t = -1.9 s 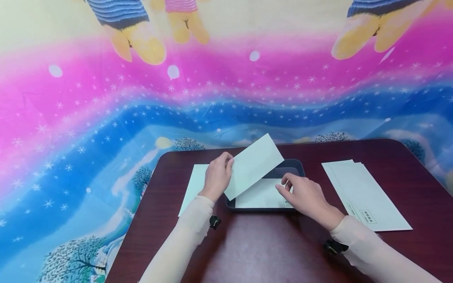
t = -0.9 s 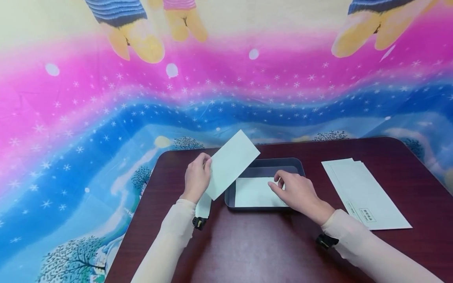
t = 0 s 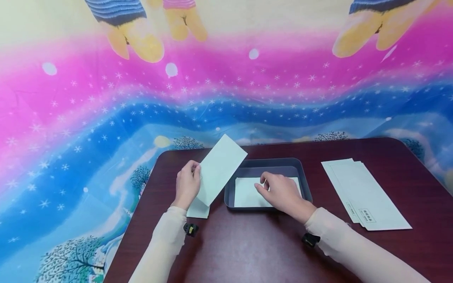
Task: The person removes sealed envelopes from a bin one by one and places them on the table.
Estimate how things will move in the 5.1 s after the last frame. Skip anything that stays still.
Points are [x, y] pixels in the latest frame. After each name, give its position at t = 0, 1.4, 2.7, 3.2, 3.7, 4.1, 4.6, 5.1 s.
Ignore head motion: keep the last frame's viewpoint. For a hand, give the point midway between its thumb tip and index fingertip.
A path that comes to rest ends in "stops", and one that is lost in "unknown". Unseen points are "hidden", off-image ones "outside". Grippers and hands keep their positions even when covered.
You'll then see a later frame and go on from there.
pale green envelope: [217, 170] [198, 185] [192, 191] stops
left hand: [202, 166] [187, 182] [178, 188] [179, 189] [180, 190] [181, 191] [183, 188] [187, 183]
right hand: [261, 186] [247, 195] [240, 197] [236, 200] [234, 202] [232, 203] [230, 204] [232, 201]

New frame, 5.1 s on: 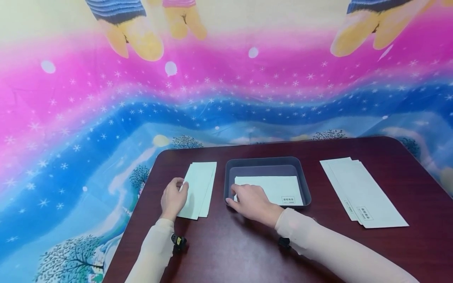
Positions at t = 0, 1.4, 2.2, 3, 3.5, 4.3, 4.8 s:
left hand: [187, 182] [205, 174] [220, 176] [231, 178] [238, 180] [247, 184] [246, 185]
right hand: [232, 199] [248, 190] [257, 187] [267, 185] [271, 185] stops

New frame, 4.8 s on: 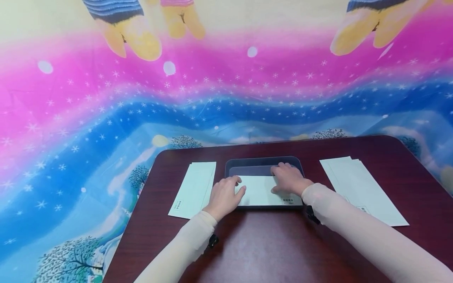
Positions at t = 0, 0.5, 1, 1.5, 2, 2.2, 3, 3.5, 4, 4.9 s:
pale green envelope: [268, 191] [268, 190] [268, 189] [272, 182] [277, 177] [280, 175] [291, 168] [297, 169] [304, 168] [317, 170]
left hand: [246, 185] [244, 184] [244, 184] [245, 181] [243, 176] [242, 175] [249, 178] [258, 181] [264, 181] [271, 182]
right hand: [274, 184] [275, 182] [274, 177] [278, 170] [286, 167] [290, 164] [305, 158] [310, 159] [319, 158] [335, 161]

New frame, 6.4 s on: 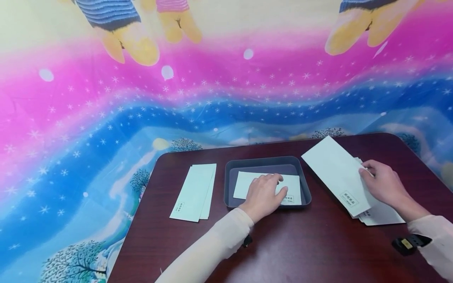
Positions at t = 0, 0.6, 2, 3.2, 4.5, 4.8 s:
pale green envelope: [341, 175] [353, 179] [366, 185] stops
left hand: [287, 184] [291, 187] [311, 195] [317, 201] [319, 203] [321, 202]
right hand: [364, 168] [378, 173] [397, 183] [396, 191] [392, 190] [388, 187]

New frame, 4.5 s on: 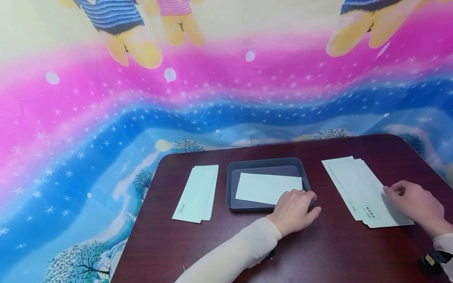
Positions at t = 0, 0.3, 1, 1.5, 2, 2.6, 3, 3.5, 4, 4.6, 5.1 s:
left hand: [321, 205] [323, 204] [327, 200] [323, 197] [317, 196] [308, 193] [301, 191] [294, 190] [289, 188] [278, 185] [271, 188]
right hand: [396, 192] [391, 189] [377, 186] [367, 187] [357, 189] [345, 190] [339, 190] [331, 191] [327, 192] [317, 193] [309, 193]

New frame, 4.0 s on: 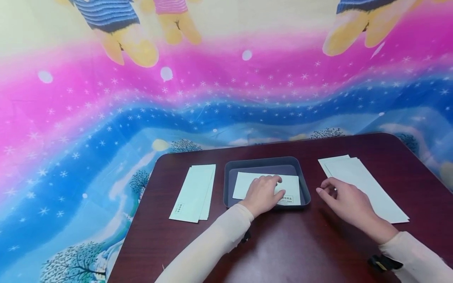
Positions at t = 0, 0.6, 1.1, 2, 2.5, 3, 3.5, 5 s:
left hand: [286, 187] [275, 184] [268, 187] [261, 182] [261, 182] [259, 181] [260, 180] [258, 169]
right hand: [323, 191] [313, 191] [306, 192] [290, 191] [288, 192] [287, 192] [286, 192] [282, 191]

